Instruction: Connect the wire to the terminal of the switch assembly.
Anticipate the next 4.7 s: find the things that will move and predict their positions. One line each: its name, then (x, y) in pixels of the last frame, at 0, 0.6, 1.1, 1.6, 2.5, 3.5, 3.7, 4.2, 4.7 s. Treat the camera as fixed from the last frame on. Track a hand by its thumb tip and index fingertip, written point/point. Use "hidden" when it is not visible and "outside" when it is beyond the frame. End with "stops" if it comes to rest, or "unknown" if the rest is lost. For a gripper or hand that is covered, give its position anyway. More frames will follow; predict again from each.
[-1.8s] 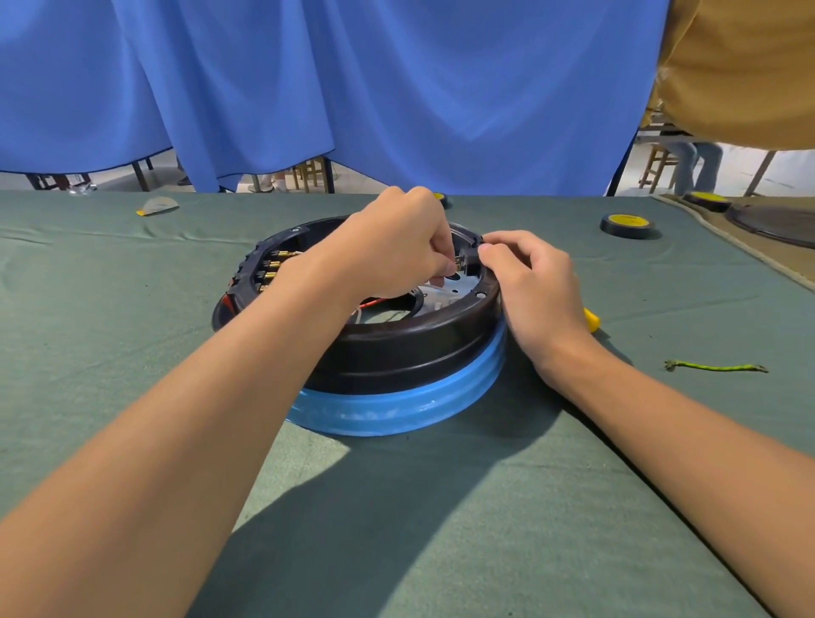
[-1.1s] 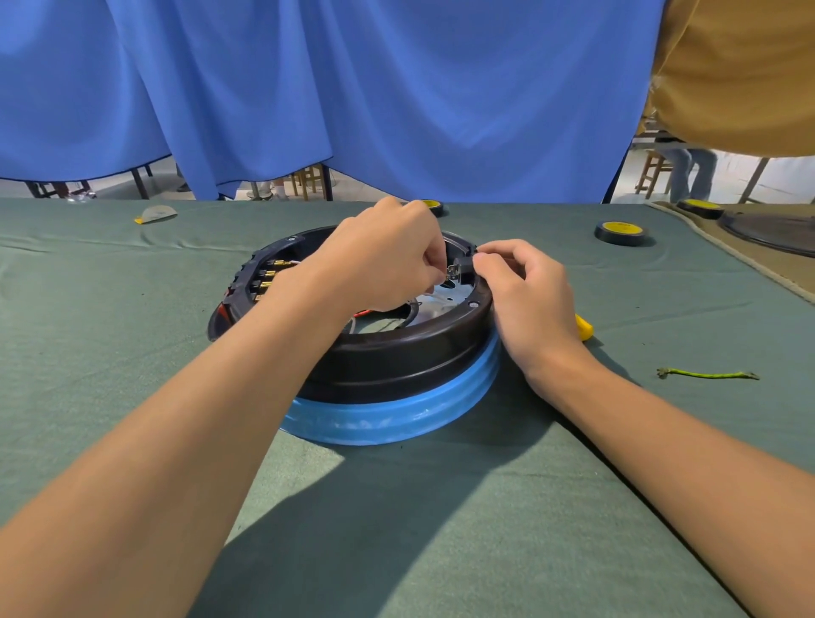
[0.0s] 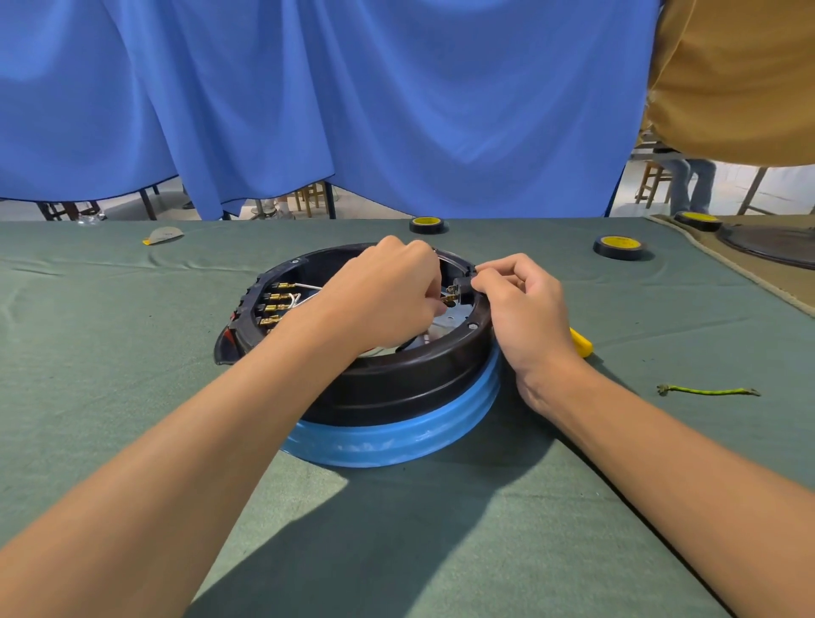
short green-yellow wire: (708, 392) (708, 392) (708, 392) (708, 392) (631, 348) hidden hidden hidden hidden
left hand: (443, 296)/(432, 304) (445, 288)/(438, 296) (454, 278)/(426, 294) (523, 296)/(486, 308) (577, 290)/(566, 288) (427, 245)/(446, 246) (432, 265)/(437, 287) (435, 281)/(440, 291) (439, 279)/(445, 288)
right hand: (477, 272)/(469, 274) (475, 271)/(469, 279) (474, 279)/(470, 278) (600, 316)/(571, 316) (613, 317)/(613, 317) (482, 262)/(469, 261) (484, 274)/(469, 270) stops

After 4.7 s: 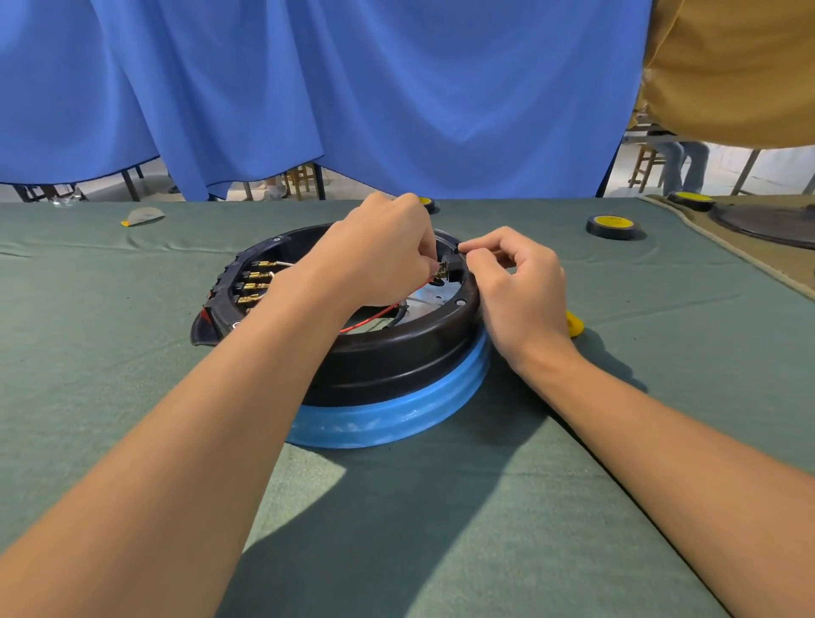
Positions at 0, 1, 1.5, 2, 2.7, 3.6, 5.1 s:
black and blue electric cooker base: (346, 334) (346, 334) (346, 334) (346, 334) (359, 329) (345, 334) (352, 375)
short green-yellow wire: hidden hidden hidden hidden (412, 274) (407, 274) (417, 300)
left hand: (427, 256)/(433, 266) (415, 253)/(420, 271) (419, 249)/(424, 268) (434, 254)/(439, 268) (386, 280)/(401, 292) (384, 270)/(385, 279) (384, 226)/(392, 240)
right hand: (475, 246)/(456, 250) (473, 249)/(453, 253) (475, 248)/(453, 254) (472, 246)/(454, 253) (473, 252)/(456, 252) (464, 254)/(453, 252) (438, 277)/(422, 252)

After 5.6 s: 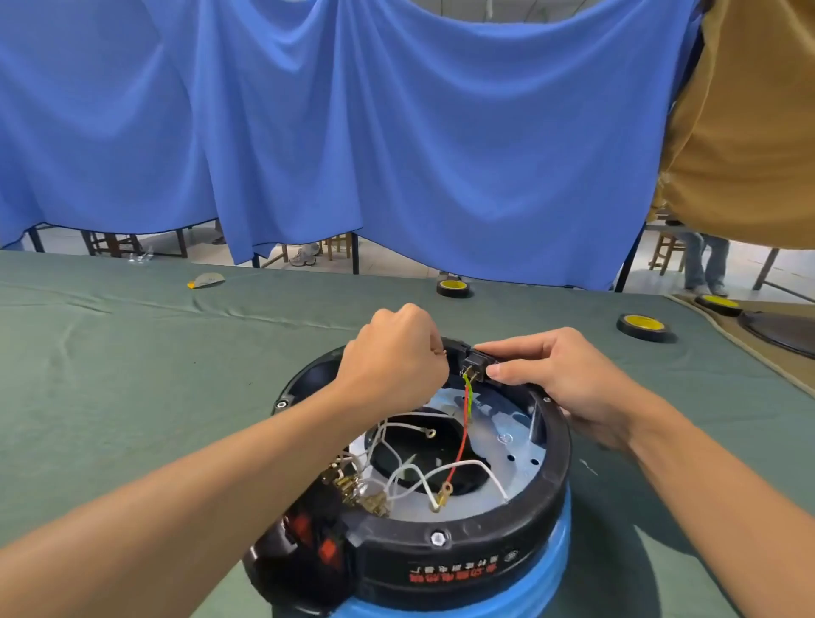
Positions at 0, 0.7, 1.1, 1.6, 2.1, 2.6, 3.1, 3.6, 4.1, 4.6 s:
black and blue electric cooker base: (415, 482) (416, 483) (418, 482) (418, 482) (417, 483) (415, 483) (413, 484) (412, 476) (436, 421) (432, 385)
left hand: (429, 354)/(438, 369) (451, 367)/(455, 374) (451, 368)/(460, 375) (444, 365)/(455, 383) (452, 368)/(457, 369) (454, 368)/(456, 375) (451, 367)/(433, 390) (447, 366)/(441, 388) (459, 314)/(445, 324) (483, 352)/(450, 391)
right hand: (489, 377)/(471, 356) (488, 378)/(472, 355) (488, 378)/(470, 354) (489, 377)/(471, 357) (487, 377)/(471, 356) (488, 380)/(470, 357) (489, 379)/(471, 357) (491, 379)/(476, 354) (517, 357)/(510, 338) (543, 338)/(525, 366)

